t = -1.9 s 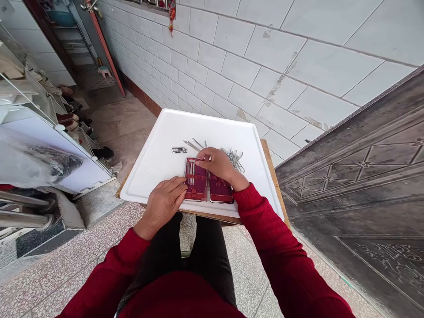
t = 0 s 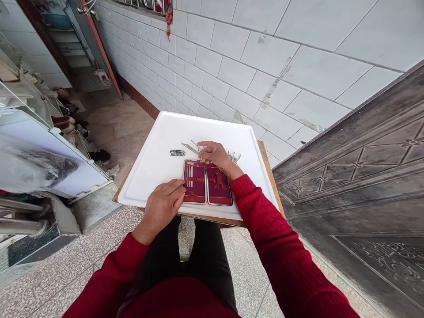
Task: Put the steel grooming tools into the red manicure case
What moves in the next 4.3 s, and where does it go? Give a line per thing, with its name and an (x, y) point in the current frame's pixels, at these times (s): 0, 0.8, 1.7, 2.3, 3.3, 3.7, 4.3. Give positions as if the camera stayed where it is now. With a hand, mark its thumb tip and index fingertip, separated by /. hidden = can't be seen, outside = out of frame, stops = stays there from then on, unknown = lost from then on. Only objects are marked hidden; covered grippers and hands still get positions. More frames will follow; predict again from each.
thin steel cuticle pusher: (197, 146) (195, 145) (197, 155) (195, 165) (194, 171) stops
right hand: (199, 154)/(198, 146) (202, 145)/(199, 145) (195, 161)/(192, 149) (194, 164)/(194, 155) (197, 164)/(193, 167) (198, 163)/(194, 166) (211, 151)/(209, 151)

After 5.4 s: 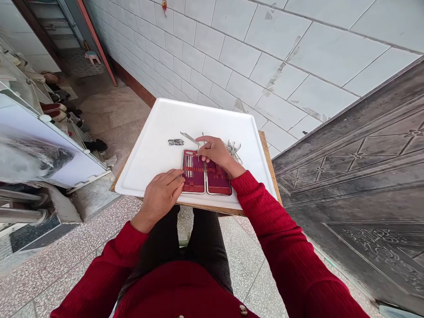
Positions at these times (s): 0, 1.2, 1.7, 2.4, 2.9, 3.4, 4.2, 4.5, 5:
slender steel nail pick: (198, 150) (193, 162) stops
right hand: (197, 154)/(194, 143) (196, 156)/(193, 161) (211, 143)/(209, 146) (206, 144)/(205, 143) (206, 144)/(204, 145) (205, 141)/(205, 142) (198, 139)/(196, 141) (196, 138)/(194, 136) (199, 139)/(197, 141)

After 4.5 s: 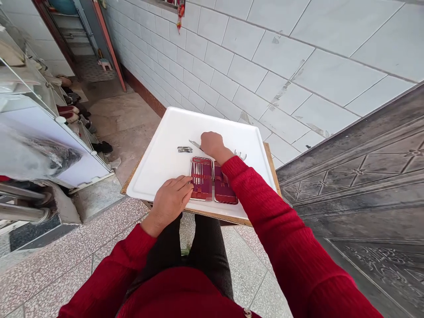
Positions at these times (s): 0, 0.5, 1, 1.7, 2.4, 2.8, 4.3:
flat steel manicure tool: (198, 146) (207, 148) (208, 158) (205, 165) (205, 170) stops
right hand: (205, 146)/(202, 144) (207, 147)/(206, 149) (205, 160)/(203, 147) (203, 161)/(203, 154) (205, 161)/(202, 163) (215, 153)/(212, 156) (207, 159)/(208, 154)

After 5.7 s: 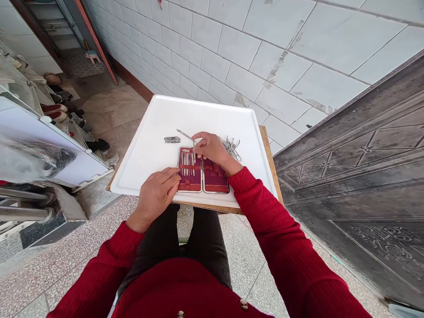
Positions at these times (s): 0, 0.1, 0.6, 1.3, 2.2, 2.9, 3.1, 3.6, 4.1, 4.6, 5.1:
short steel manicure stick: (194, 151) (194, 150) (187, 150) (191, 160) (195, 156) (194, 160) stops
long steel nail file: (185, 135) (185, 135) (185, 135) (185, 135) (185, 135) (185, 135) (185, 135) (182, 136) (180, 137) (189, 142) (193, 150)
left hand: (177, 182)/(182, 179) (177, 182)/(182, 179) (183, 166)/(186, 166) (194, 167)/(192, 175) (183, 191)/(182, 180) stops
right hand: (192, 152)/(192, 142) (191, 152)/(192, 141) (187, 153)/(184, 143) (184, 151)/(185, 149) (194, 147)/(196, 145) (195, 151)/(194, 153) (196, 152)/(194, 154) (191, 139)/(191, 139) (188, 141)/(189, 139) (192, 146)/(195, 137) (194, 153)/(193, 136)

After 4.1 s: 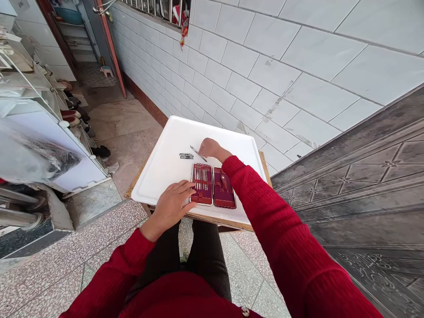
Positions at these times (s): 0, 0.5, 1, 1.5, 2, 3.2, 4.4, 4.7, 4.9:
long steel nail file: (198, 154) (211, 159) (213, 166) (216, 164) (224, 171) (220, 170) (219, 174) stops
left hand: (195, 202)/(196, 193) (196, 202)/(197, 193) (197, 202)/(198, 193) (198, 201)/(197, 193) (213, 172)/(211, 178) (195, 200)/(195, 194) stops
right hand: (200, 157)/(202, 156) (206, 162)/(209, 155) (207, 169)/(207, 154) (210, 165)/(211, 152) (211, 169)/(203, 156) (215, 159)/(216, 157) (211, 160)/(208, 164) (210, 162)/(207, 165) (210, 163)/(207, 168)

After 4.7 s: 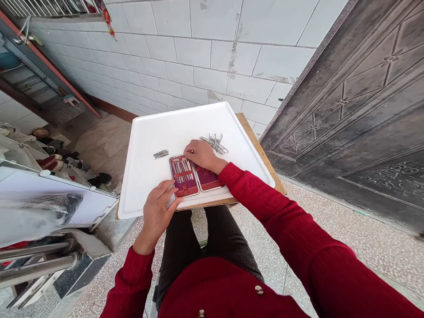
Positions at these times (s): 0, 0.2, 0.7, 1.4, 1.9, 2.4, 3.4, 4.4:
long steel nail file: (189, 165) (189, 166) (188, 168) (173, 173) stops
steel nail clipper: (162, 155) (162, 155) (162, 155) (162, 155) (161, 159) (170, 167) (191, 188) (185, 194)
right hand: (186, 152)/(185, 157) (186, 154)/(186, 159) (185, 154)/(186, 158) (163, 153)/(166, 157) (164, 157)/(164, 157) unknown

